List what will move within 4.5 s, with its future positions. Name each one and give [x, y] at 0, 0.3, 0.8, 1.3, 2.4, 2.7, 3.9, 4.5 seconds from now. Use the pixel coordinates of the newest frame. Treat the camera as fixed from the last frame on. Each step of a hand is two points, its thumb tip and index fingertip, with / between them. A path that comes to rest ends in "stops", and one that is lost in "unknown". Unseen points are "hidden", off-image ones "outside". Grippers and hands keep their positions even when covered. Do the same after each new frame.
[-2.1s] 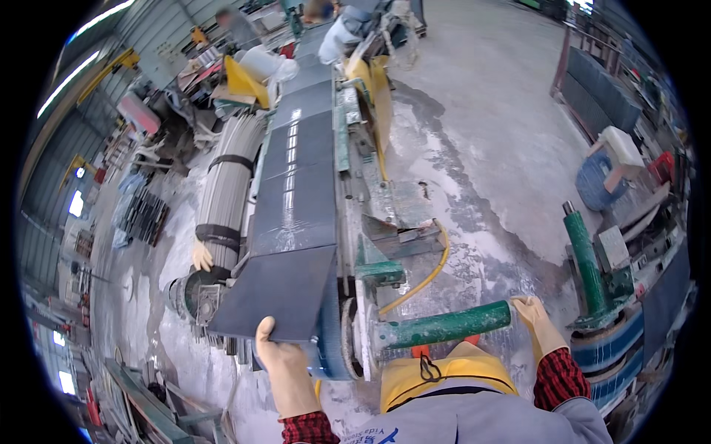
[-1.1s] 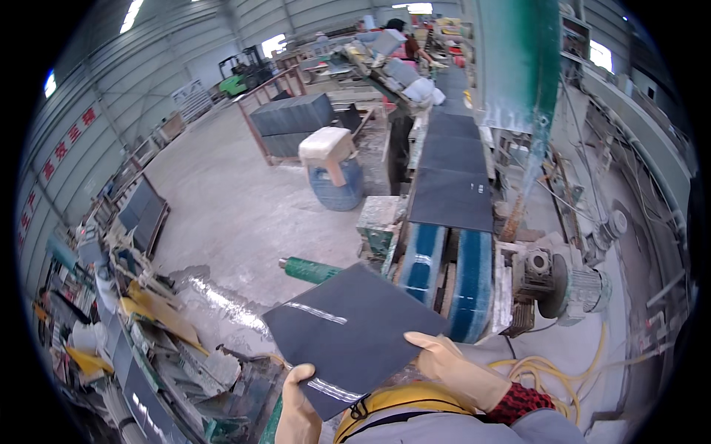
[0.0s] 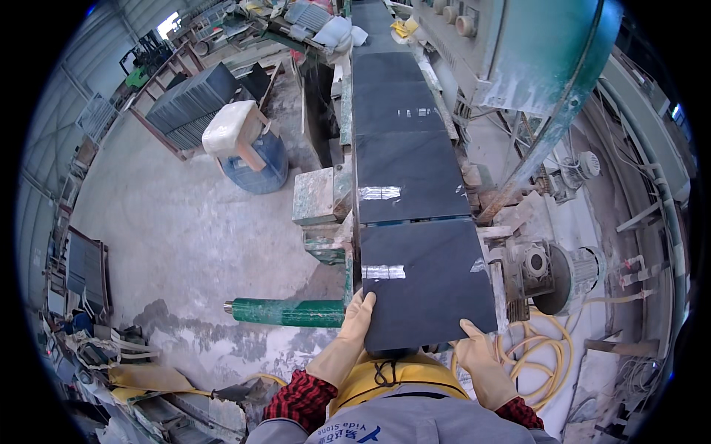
dark grey square stone tile: [425, 283] [424, 276] [420, 269] [423, 278] [400, 294] stops
left hand: [374, 294]/[381, 286] [373, 288]/[379, 280] [334, 259]/[337, 259] [311, 348]/[312, 338] outside outside outside outside
right hand: [462, 323]/[461, 315] [459, 323]/[454, 316] [460, 310]/[448, 335] [429, 316]/[426, 298] [439, 305]/[439, 295] [333, 375]/[333, 364] [306, 400]/[310, 394] [304, 413]/[305, 405]

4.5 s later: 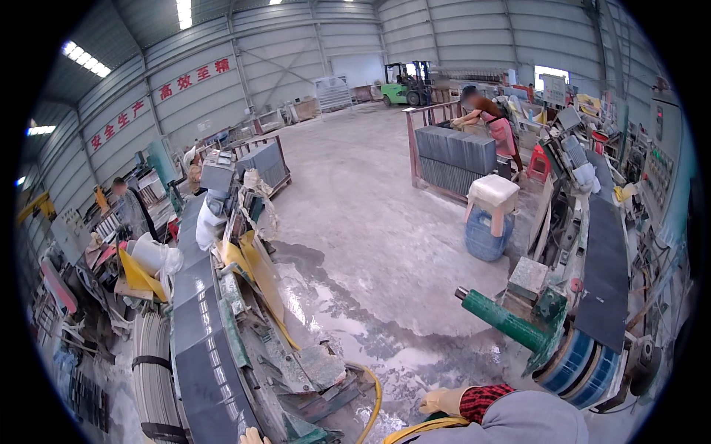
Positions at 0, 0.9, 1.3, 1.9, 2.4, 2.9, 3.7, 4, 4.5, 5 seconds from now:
left hand: [266, 439]/[253, 428] outside/[255, 434] outside/[256, 437] outside/[259, 442] outside outside [259, 413]/[241, 410] [272, 438]/[254, 432] outside outside
right hand: [419, 411]/[419, 408] [423, 414]/[425, 412] [424, 414]/[425, 412] [424, 413]/[424, 413] [438, 405]/[438, 405] [444, 405]/[440, 402] [450, 393]/[448, 391] [429, 397]/[428, 395] [430, 401]/[430, 401] [454, 389]/[453, 388]

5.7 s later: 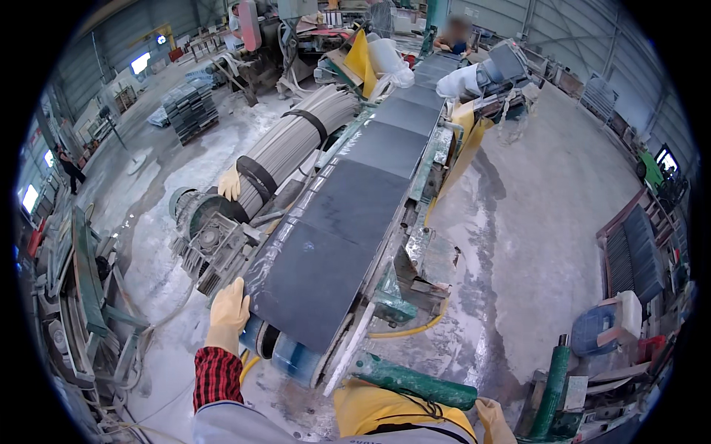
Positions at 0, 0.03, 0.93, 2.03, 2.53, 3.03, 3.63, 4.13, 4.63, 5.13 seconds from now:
dark grey square stone tile: [310, 284] [309, 286] [300, 275] [501, 393] outside outside outside stops
left hand: [248, 298]/[240, 282] [246, 301]/[238, 285] [250, 296]/[262, 296] [460, 427]/[475, 402] [536, 441]/[529, 439] outside outside outside outside [501, 423]/[516, 408]
right hand: [476, 402]/[473, 400] [475, 402]/[473, 400] [495, 389]/[494, 385] [523, 418]/[511, 416] outside outside outside outside outside outside

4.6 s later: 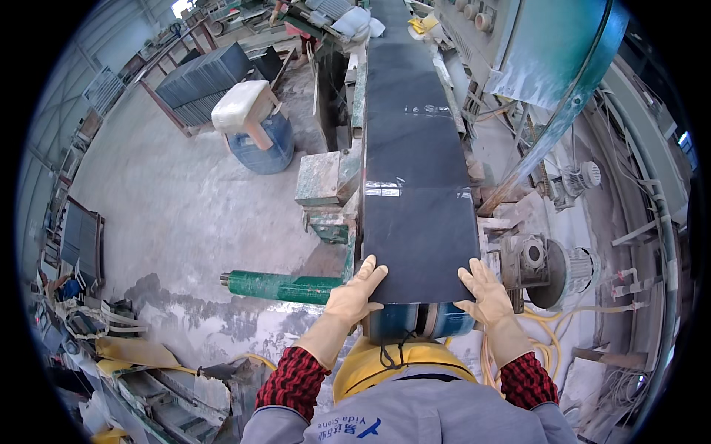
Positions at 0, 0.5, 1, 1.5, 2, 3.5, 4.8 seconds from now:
left hand: [380, 305]/[381, 270] [318, 373]/[300, 353] [311, 437]/[289, 426] outside outside outside outside
right hand: [461, 304]/[463, 270] [380, 288]/[372, 270] [444, 279]/[434, 267] [458, 287]/[454, 273] [320, 369]/[308, 364] [299, 357]/[300, 352] [298, 377]/[301, 368]

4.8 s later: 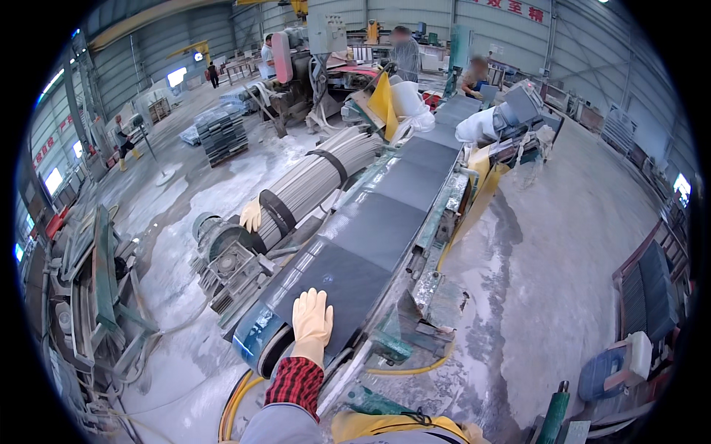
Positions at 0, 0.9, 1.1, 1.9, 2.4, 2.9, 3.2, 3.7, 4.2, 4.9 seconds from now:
dark grey square stone tile: [329, 289] [329, 289] [329, 289] [329, 289] [329, 289] [329, 289] [329, 289] [329, 289] [314, 316] [301, 325]
left hand: [330, 308]/[323, 293] [327, 314]/[320, 299] [327, 315]/[320, 300] [322, 319]/[315, 304] [320, 322]/[312, 306] [316, 326]/[310, 310] [314, 328]/[307, 312] [274, 321]/[264, 305] [280, 300]/[273, 288] [262, 351]/[266, 353]

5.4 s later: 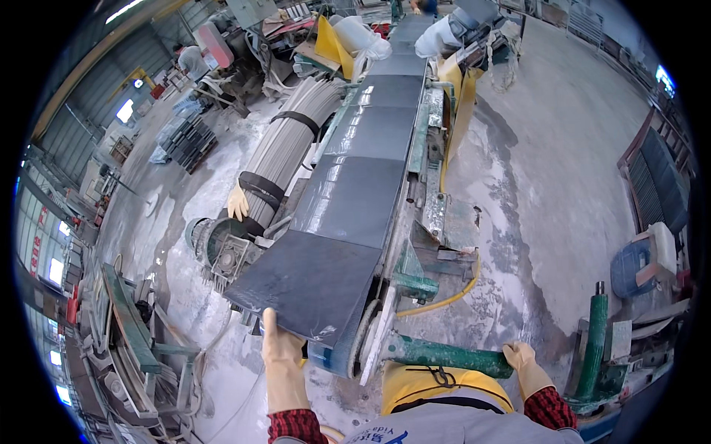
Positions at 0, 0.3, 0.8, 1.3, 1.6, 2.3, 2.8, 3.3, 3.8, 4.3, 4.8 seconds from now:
dark grey square stone tile: [308, 284] [319, 295] [532, 409] outside outside outside [606, 441] outside outside [605, 439] hidden
left hand: [274, 311]/[285, 304] [280, 321]/[286, 304] [381, 389]/[396, 338] [582, 408]/[578, 405] [589, 422]/[589, 417] [604, 415]/[603, 414] [608, 400]/[610, 393] [565, 383]/[562, 374] [503, 385]/[498, 374] [359, 295]/[354, 279] [386, 236]/[382, 220]
right hand: [503, 348]/[503, 346] [497, 349]/[497, 344] [508, 372]/[498, 351] outside outside outside outside [587, 439]/[594, 436] [583, 438]/[591, 432] outside [567, 394]/[573, 388]

